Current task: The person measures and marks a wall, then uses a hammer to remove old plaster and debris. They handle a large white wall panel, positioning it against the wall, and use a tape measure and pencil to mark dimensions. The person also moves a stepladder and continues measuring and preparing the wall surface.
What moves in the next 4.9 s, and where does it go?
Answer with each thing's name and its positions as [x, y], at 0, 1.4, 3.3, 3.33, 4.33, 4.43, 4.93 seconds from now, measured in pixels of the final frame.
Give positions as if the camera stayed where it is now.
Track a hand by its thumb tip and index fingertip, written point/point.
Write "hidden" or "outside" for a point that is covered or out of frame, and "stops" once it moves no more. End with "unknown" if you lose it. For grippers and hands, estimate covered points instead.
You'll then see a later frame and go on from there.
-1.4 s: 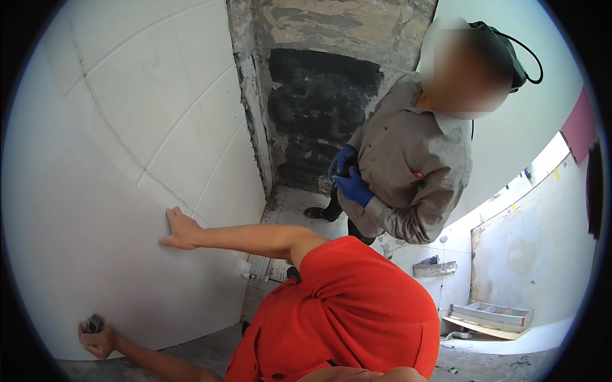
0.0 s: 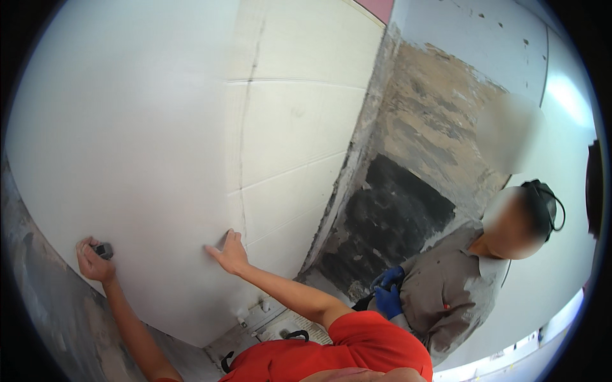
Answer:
large white wall panel: [129, 162] [126, 182] [112, 145] [127, 132] [116, 113] [112, 113] [117, 126]
gray tape measure: [102, 251] [142, 330] hidden hidden hidden hidden [72, 248]
left hand: [84, 245]/[90, 238] [123, 317]/[131, 319] outside outside [212, 379]/[209, 379] [197, 368]/[195, 370] [60, 229]/[47, 211]
right hand: [207, 248]/[233, 230] [215, 231]/[232, 212] [226, 224]/[240, 213] [234, 223]/[249, 212] [224, 224]/[233, 224] [222, 224]/[232, 225] [224, 225]/[238, 227]

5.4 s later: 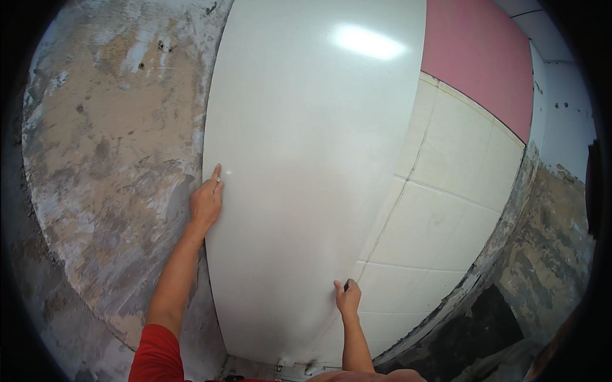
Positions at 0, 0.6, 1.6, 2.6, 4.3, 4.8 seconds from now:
large white wall panel: [301, 162] [307, 160] [305, 169] [303, 182] [285, 254] [301, 209]
gray tape measure: [215, 204] [213, 197] [220, 198] hidden hidden [215, 190]
left hand: [220, 183]/[217, 166] [208, 172]/[201, 158] [213, 174]/[204, 160] [220, 172]/[207, 158] [218, 163]/[213, 154] [212, 165]/[203, 152]

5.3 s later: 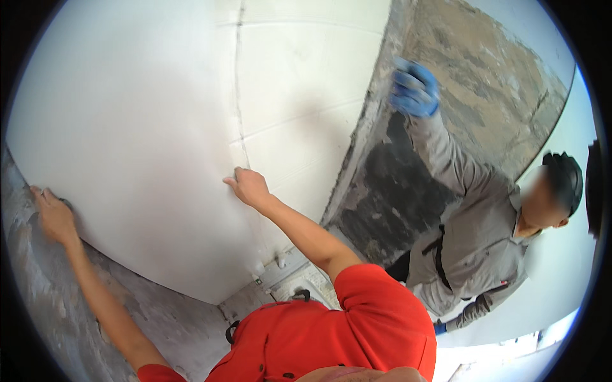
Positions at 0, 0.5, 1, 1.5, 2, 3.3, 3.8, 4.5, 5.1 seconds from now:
large white wall panel: [129, 129] [137, 86] [128, 89] [132, 104] [154, 202] [200, 235] [226, 215] [208, 45] [221, 45]
gray tape measure: [65, 206] [74, 203] [91, 241] [113, 269] [131, 288] [130, 269] [155, 242] [184, 230] [187, 230]
left hand: [47, 191]/[36, 186] [55, 191]/[42, 184] [66, 230]/[60, 221] [87, 257]/[90, 251] [109, 276]/[115, 271] [111, 245]/[107, 252] [136, 219]/[136, 228] [168, 201]/[175, 210] [172, 201]/[176, 212]
right hand: [226, 180]/[240, 181] [234, 175]/[247, 176] [233, 174]/[248, 178] [233, 180]/[245, 182] [231, 180]/[244, 182] [262, 165]/[259, 177] [296, 142]/[290, 144] [309, 141]/[307, 155] [308, 142]/[308, 152]

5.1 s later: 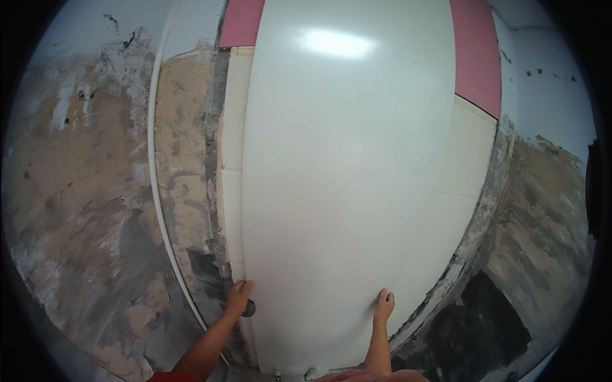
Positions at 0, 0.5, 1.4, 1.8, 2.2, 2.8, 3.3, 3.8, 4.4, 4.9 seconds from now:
large white wall panel: [344, 172] [337, 180] [266, 266] stops
gray tape measure: [248, 308] [238, 310] hidden hidden hidden hidden outside hidden hidden outside
left hand: [250, 283]/[248, 291] [238, 284]/[238, 291] outside outside outside outside outside outside unknown
right hand: [384, 290]/[382, 297] [389, 297]/[395, 297] outside outside outside outside [351, 372]/[350, 371] outside outside outside

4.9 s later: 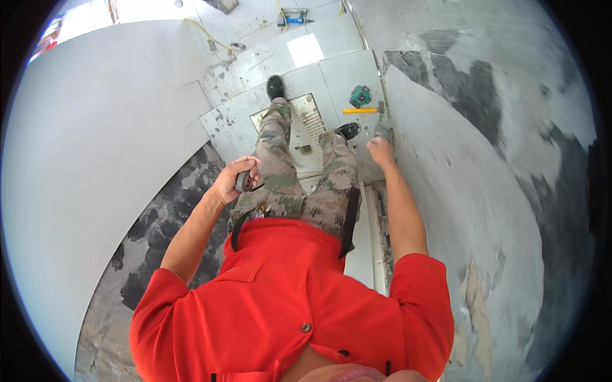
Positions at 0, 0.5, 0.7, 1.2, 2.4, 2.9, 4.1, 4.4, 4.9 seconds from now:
gray tape measure: [243, 180] [307, 139] [306, 138] [313, 127] [265, 115] [163, 122] [150, 1] outside outside
teal and black laser level: [360, 96] [362, 95] [362, 95] [328, 103] [269, 84] [148, 100] outside outside outside
yellow-handled claw hammer: [365, 111] [365, 111] [365, 111] [365, 111] [395, 136] [375, 89] outside outside outside
left hand: [255, 162]/[260, 161] [319, 124]/[323, 132] [318, 124]/[321, 131] [324, 109]/[320, 115] [265, 92]/[273, 100] [146, 106]/[159, 106] [137, 5]/outside [134, 1]/outside outside
right hand: [368, 141]/[372, 141] [353, 99]/[370, 107] [354, 96]/[371, 106] [331, 110]/[332, 109] [390, 157]/[398, 157] [373, 120]/[380, 124] outside outside outside

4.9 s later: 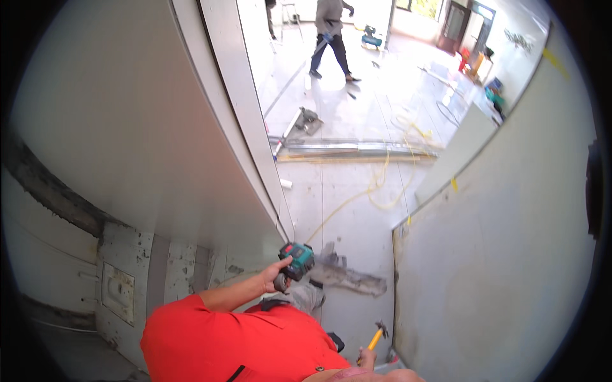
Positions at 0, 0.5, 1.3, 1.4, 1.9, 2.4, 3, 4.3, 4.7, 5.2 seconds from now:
gray tape measure: [281, 283] [285, 274] [294, 283] [295, 282] [295, 278] [292, 266] [286, 245] [350, 312] [385, 297] [396, 363]
teal and black laser level: [296, 260] [295, 253] [288, 261] [287, 260] [286, 262] [282, 252] [271, 237] [277, 252] hidden hidden
yellow-handled claw hammer: [376, 338] [367, 308] [394, 266] [394, 259] [390, 244] [393, 240] [338, 230] [303, 260] [323, 309] [321, 364]
left hand: [293, 256]/[298, 268] [290, 252]/[295, 263] [281, 265]/[291, 269] [281, 265]/[292, 268] [285, 265]/[290, 267] [278, 255]/[285, 258] [274, 246]/[281, 241] [332, 310]/[338, 305] [378, 313]/[376, 305] [398, 375]/[390, 372]
right hand: [363, 350]/[365, 352] [355, 320]/[358, 322] [391, 279]/[394, 280] [392, 271]/[396, 272] [387, 257]/[390, 257] [392, 252]/[399, 252] [334, 237]/[337, 237] [314, 250]/[311, 246] [328, 302]/[324, 300] [333, 358]/[330, 356]

